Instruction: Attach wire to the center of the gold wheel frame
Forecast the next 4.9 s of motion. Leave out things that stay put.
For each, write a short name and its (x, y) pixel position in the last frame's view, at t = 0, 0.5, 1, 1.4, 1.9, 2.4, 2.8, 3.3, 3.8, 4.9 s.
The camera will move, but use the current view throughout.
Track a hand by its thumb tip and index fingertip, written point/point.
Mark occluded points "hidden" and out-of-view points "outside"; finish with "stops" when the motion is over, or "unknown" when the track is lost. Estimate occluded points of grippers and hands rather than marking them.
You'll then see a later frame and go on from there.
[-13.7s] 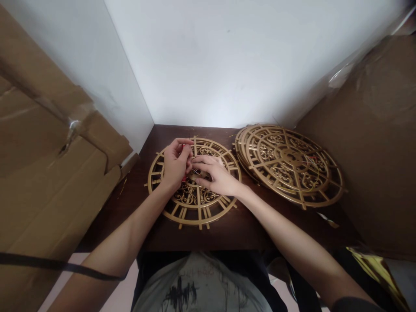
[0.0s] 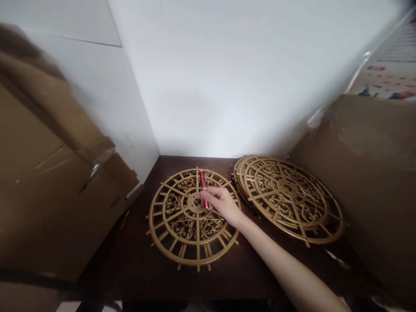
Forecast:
red battery: (204, 189) (203, 189) (206, 186) (207, 184) (197, 189) (197, 191) (195, 191) (192, 189) (193, 190) (208, 191)
thin light wire lead: (198, 201) (196, 201) (198, 199) (202, 196) (206, 193) (206, 193) (207, 182) (207, 183) (208, 184) (211, 184)
right hand: (200, 193)/(195, 199) (200, 192)/(196, 199) (202, 191)/(208, 203) (203, 191)/(211, 201) (213, 188)/(206, 195) (212, 196)/(211, 206) (209, 186)/(209, 183) (210, 184)/(210, 188) (211, 183)/(210, 187) (214, 181)/(212, 183)

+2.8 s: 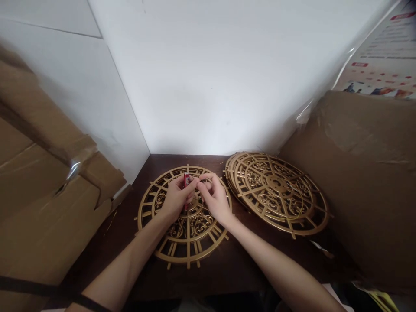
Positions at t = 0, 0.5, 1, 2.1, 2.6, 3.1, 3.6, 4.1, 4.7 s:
red battery: (185, 190) (183, 188) (184, 189) (199, 190) (199, 191) (199, 190) (199, 191) (191, 195) (183, 196)
thin light wire lead: (198, 180) (198, 182) (199, 182) (202, 182) (202, 182) (202, 181) (202, 182) (206, 180) (189, 200)
left hand: (200, 180)/(195, 185) (197, 179)/(194, 178) (200, 181)/(194, 178) (202, 182)/(201, 182) (202, 183)/(201, 178) (203, 184)/(202, 178) (203, 184)/(202, 180) (198, 180)/(194, 178) (187, 174)/(184, 174)
right hand: (200, 184)/(201, 181) (201, 182)/(201, 186) (202, 181)/(202, 185) (205, 179)/(203, 181) (204, 180)/(203, 182) (204, 180)/(203, 181) (205, 180)/(204, 182) (214, 174)/(208, 177) (191, 200)/(188, 204)

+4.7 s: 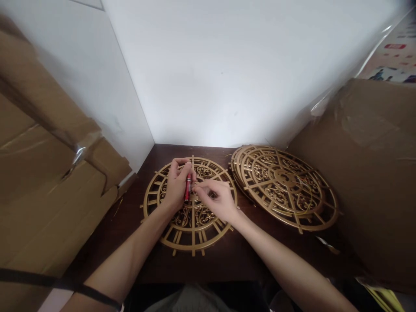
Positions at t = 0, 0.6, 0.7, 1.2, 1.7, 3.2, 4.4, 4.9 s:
left hand: (193, 163)/(189, 164) (187, 161)/(182, 165) stops
right hand: (197, 189)/(194, 193) (194, 198)/(196, 206) (194, 197)/(197, 206) (194, 196)/(199, 204) (197, 194)/(196, 200) (197, 195)/(200, 203) (197, 196)/(200, 203) (192, 196)/(198, 203)

